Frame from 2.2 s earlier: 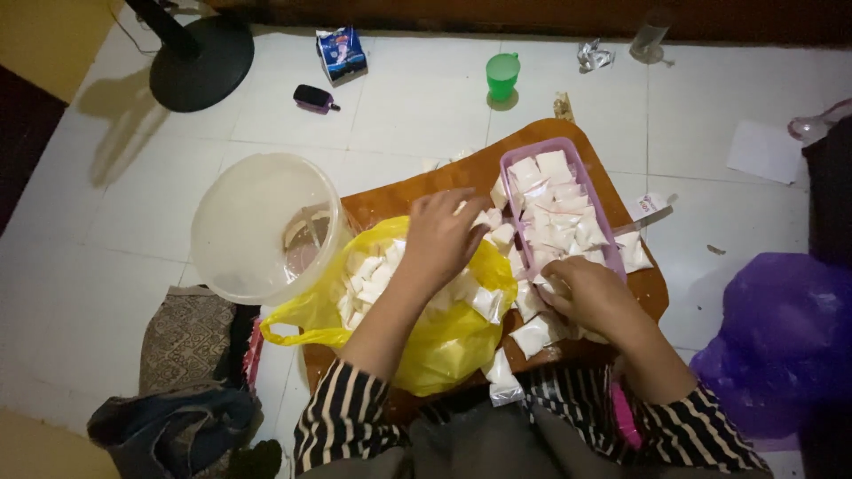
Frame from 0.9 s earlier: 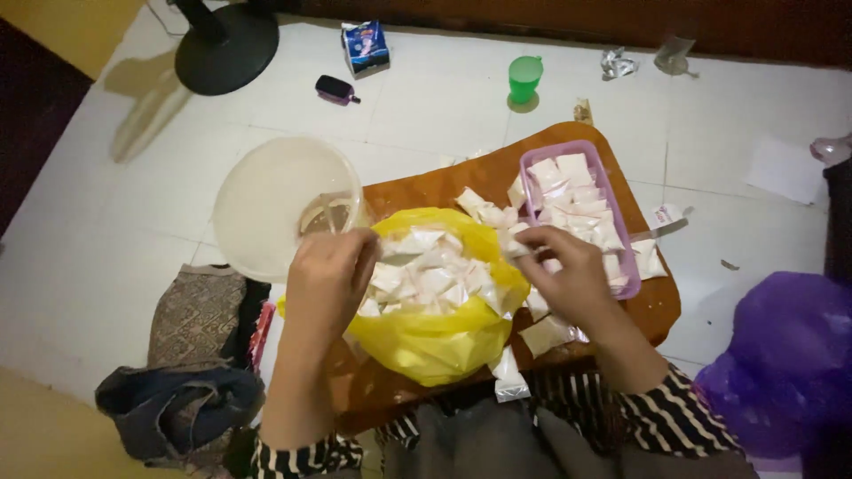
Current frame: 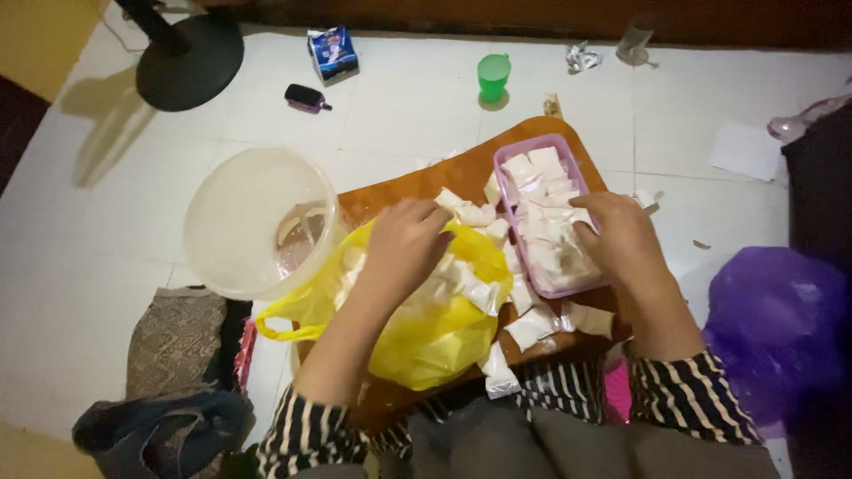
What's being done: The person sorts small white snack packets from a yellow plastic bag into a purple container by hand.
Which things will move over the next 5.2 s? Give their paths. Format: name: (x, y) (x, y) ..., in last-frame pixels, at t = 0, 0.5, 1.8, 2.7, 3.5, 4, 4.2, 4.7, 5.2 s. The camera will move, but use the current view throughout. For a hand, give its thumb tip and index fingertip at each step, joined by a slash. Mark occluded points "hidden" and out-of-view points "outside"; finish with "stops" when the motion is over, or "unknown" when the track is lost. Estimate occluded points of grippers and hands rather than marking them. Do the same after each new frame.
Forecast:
small white packet: hidden (568, 235) (407, 277) hidden hidden hidden hidden hidden hidden
small white packet: hidden hidden hidden (569, 237) (547, 224) (415, 271) (413, 275) hidden hidden
small white packet: hidden hidden hidden hidden (527, 231) (377, 290) (377, 294) hidden hidden
left hand: (447, 237)/(449, 219) (552, 247)/(552, 221) (376, 316)/(373, 308) (540, 252)/(537, 236) (523, 253)/(518, 237) (369, 301)/(374, 291) (386, 312)/(386, 303) (487, 261)/(474, 236) (538, 233)/(535, 212)
right hand: (582, 229)/(572, 206) (583, 253)/(580, 238) (418, 284)/(411, 283) (589, 254)/(580, 232) (557, 229)/(548, 214) (433, 272)/(418, 270) (432, 284)/(418, 279) (562, 219)/(556, 195) (561, 226)/(567, 220)

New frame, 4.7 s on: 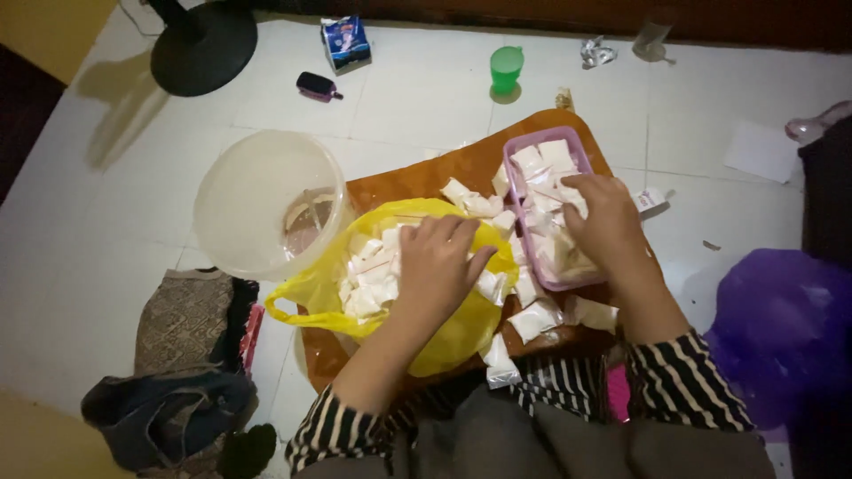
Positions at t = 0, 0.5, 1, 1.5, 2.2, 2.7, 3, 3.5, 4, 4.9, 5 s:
small white packet: hidden (564, 203) (561, 197) (429, 239) (408, 249) hidden hidden hidden hidden hidden hidden
small white packet: hidden (538, 193) (535, 191) (379, 242) (368, 265) hidden hidden hidden hidden hidden hidden
small white packet: (501, 180) (501, 180) (501, 180) (501, 180) (501, 180) (501, 180) (497, 183) (491, 189) (424, 201) hidden hidden
small white packet: (455, 192) (455, 192) (455, 192) (455, 192) (455, 192) hidden hidden hidden (378, 231) hidden hidden
left hand: (491, 249)/(478, 223) (545, 224)/(542, 202) (538, 213)/(543, 204) (382, 270)/(381, 246) (373, 285)/(376, 272) (458, 186)/(451, 173) (453, 184)/(454, 188) (449, 192)/(453, 188) (370, 252)/(367, 242) (435, 243)/(429, 221) (476, 225)/(470, 205)
right hand: (570, 209)/(565, 184) (568, 217)/(575, 212) (573, 213)/(570, 196) (449, 241)/(436, 236) (438, 261)/(421, 251) (506, 186)/(490, 162) (497, 181)/(487, 170) (495, 181)/(492, 178) (441, 207)/(435, 190) (510, 190)/(501, 171) (546, 175)/(539, 159)

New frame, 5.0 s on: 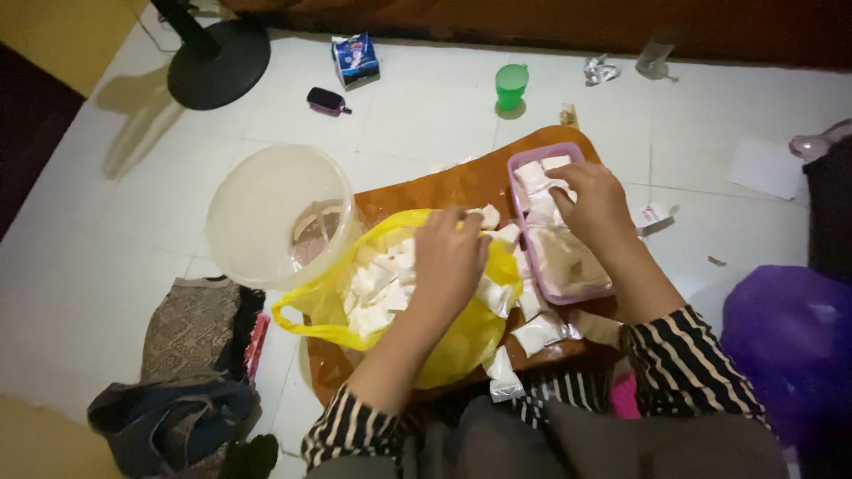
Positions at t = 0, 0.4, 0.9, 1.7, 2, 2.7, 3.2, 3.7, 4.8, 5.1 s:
small white packet: (556, 162) (556, 162) (565, 168) (437, 247) (401, 263) hidden hidden hidden hidden hidden
small white packet: (530, 173) (533, 172) (535, 174) (384, 242) (378, 272) hidden hidden hidden hidden hidden
small white packet: hidden hidden hidden hidden hidden hidden (562, 196) (566, 201) (412, 263) hidden
small white packet: hidden hidden hidden hidden hidden hidden (533, 192) (532, 190) (383, 284) hidden
left hand: (487, 241)/(481, 222) (536, 194)/(540, 186) (538, 192)/(543, 188) (381, 272)/(384, 260) (385, 295)/(386, 294) (498, 250)/(496, 232) (545, 218)/(548, 213) (544, 207)/(547, 204) (384, 297)/(380, 292) (434, 279)/(419, 262)
right hand: (556, 194)/(549, 177) (571, 198)/(563, 177) (564, 192)/(558, 181) (463, 250)/(456, 242) (417, 277)/(411, 279) (569, 202)/(556, 185) (573, 227)/(572, 225) (576, 218)/(573, 204) (428, 277)/(416, 272) (488, 253)/(477, 238)

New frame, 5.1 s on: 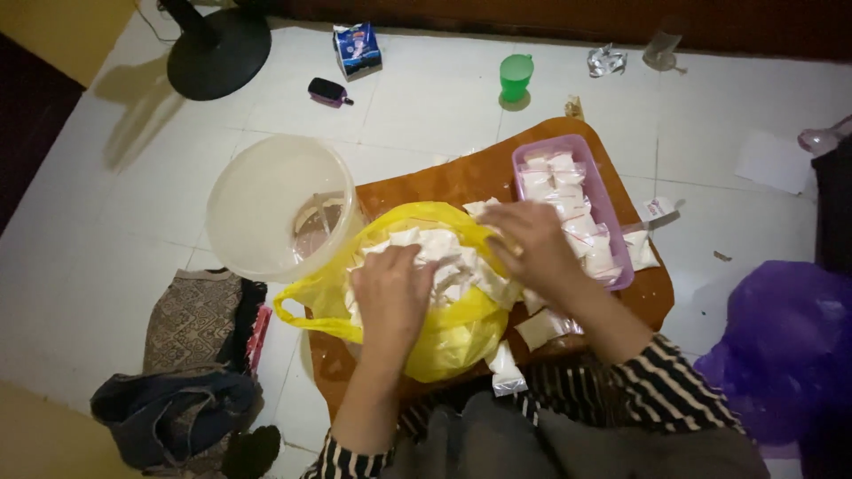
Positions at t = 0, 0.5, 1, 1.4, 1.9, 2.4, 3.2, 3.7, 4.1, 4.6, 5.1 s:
small white packet: hidden (575, 227) (566, 237) (572, 227) (548, 221) (406, 245) hidden hidden hidden hidden hidden
small white packet: hidden hidden hidden (552, 229) (477, 233) (358, 280) hidden hidden hidden hidden hidden
small white packet: hidden hidden hidden hidden hidden hidden hidden (579, 226) (580, 229) (532, 239) (407, 248)
small white packet: hidden hidden hidden hidden hidden hidden hidden hidden hidden (473, 228) (376, 264)
left hand: (436, 267)/(421, 249) (545, 241)/(545, 231) (536, 235)/(541, 227) (546, 241)/(546, 218) (465, 246)/(468, 220) (358, 302)/(363, 289) (510, 243)/(509, 223) (563, 231)/(560, 221) (559, 224)/(561, 225) (459, 230)/(459, 224) (362, 270)/(362, 272)
right hand: (492, 241)/(480, 225) (592, 241)/(580, 220) (575, 249)/(573, 239) (587, 236)/(587, 226) (571, 210)/(569, 196) (420, 257)/(415, 255) (589, 218)/(581, 201) (592, 246)/(586, 236) (594, 248)/(588, 242) (543, 233)/(537, 221) (419, 254)/(414, 250)

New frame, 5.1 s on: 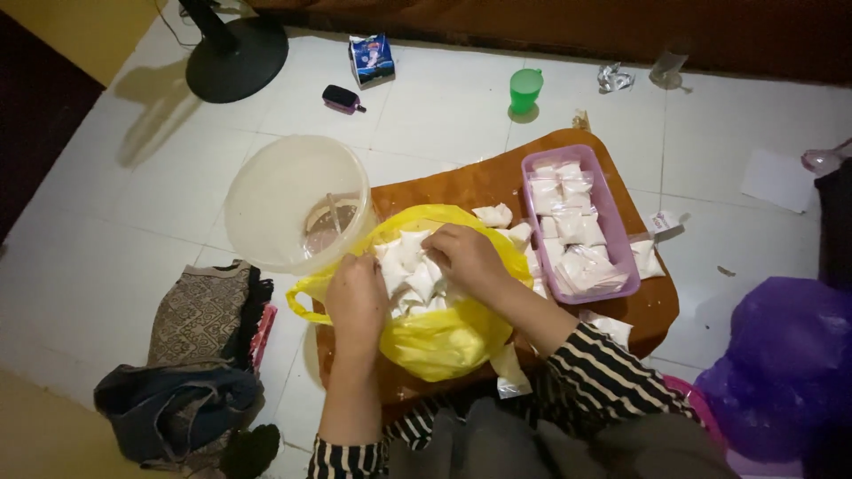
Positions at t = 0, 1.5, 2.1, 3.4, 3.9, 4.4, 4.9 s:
left hand: (375, 269)/(375, 271) (549, 200)/(549, 201) (535, 211)/(539, 208) (410, 271)/(409, 254) (549, 223)/(547, 214) (549, 224)/(553, 222) (557, 213)/(554, 208)
right hand: (432, 255)/(427, 251) (570, 225)/(563, 222) (586, 205)/(586, 187) (515, 230)/(508, 217) (590, 216)/(582, 198) (571, 210)/(571, 211) (590, 196)/(588, 185)

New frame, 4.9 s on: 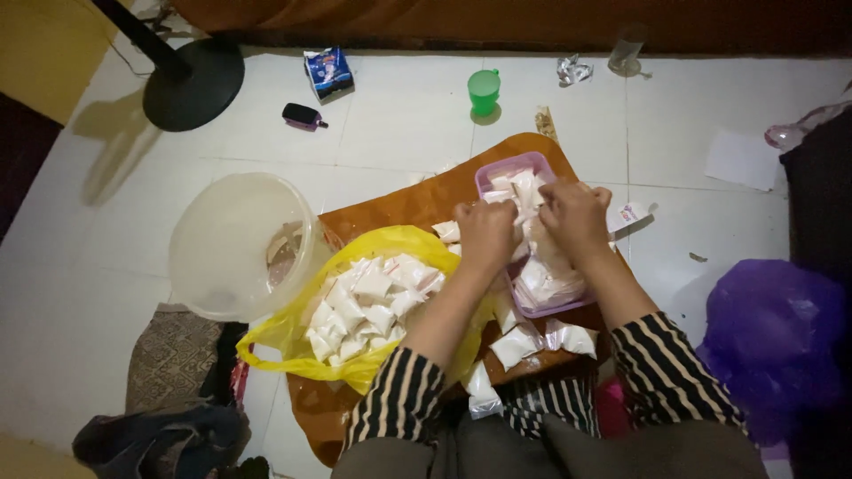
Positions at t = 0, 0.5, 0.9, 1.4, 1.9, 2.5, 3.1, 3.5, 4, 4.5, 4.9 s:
small white packet: (531, 194) (439, 232) (356, 292) hidden hidden hidden hidden hidden hidden hidden hidden
small white packet: (501, 200) (334, 285) (323, 304) hidden hidden hidden hidden hidden hidden hidden hidden
small white packet: hidden hidden hidden hidden hidden (536, 226) (553, 221) (552, 215) (374, 277) (386, 274) hidden
small white packet: hidden hidden hidden hidden hidden (503, 221) (506, 221) (502, 239) (317, 332) (327, 325) hidden
left hand: (514, 225)/(511, 220) (334, 296)/(333, 278) (322, 322)/(322, 314) (376, 297)/(370, 279) (514, 257)/(518, 237) (516, 248)/(518, 241) (517, 234)/(522, 227) (506, 256)/(498, 225) (300, 343)/(300, 326) (308, 327)/(311, 312) (459, 276)/(463, 258)
right hand: (546, 206)/(542, 194) (457, 256)/(440, 244) (378, 293)/(363, 293) (479, 256)/(457, 245) (564, 243)/(559, 233) (555, 247)/(542, 238) (566, 227)/(561, 215) (567, 218)/(557, 208) (396, 274)/(381, 271) (441, 256)/(427, 252) (569, 234)/(554, 217)

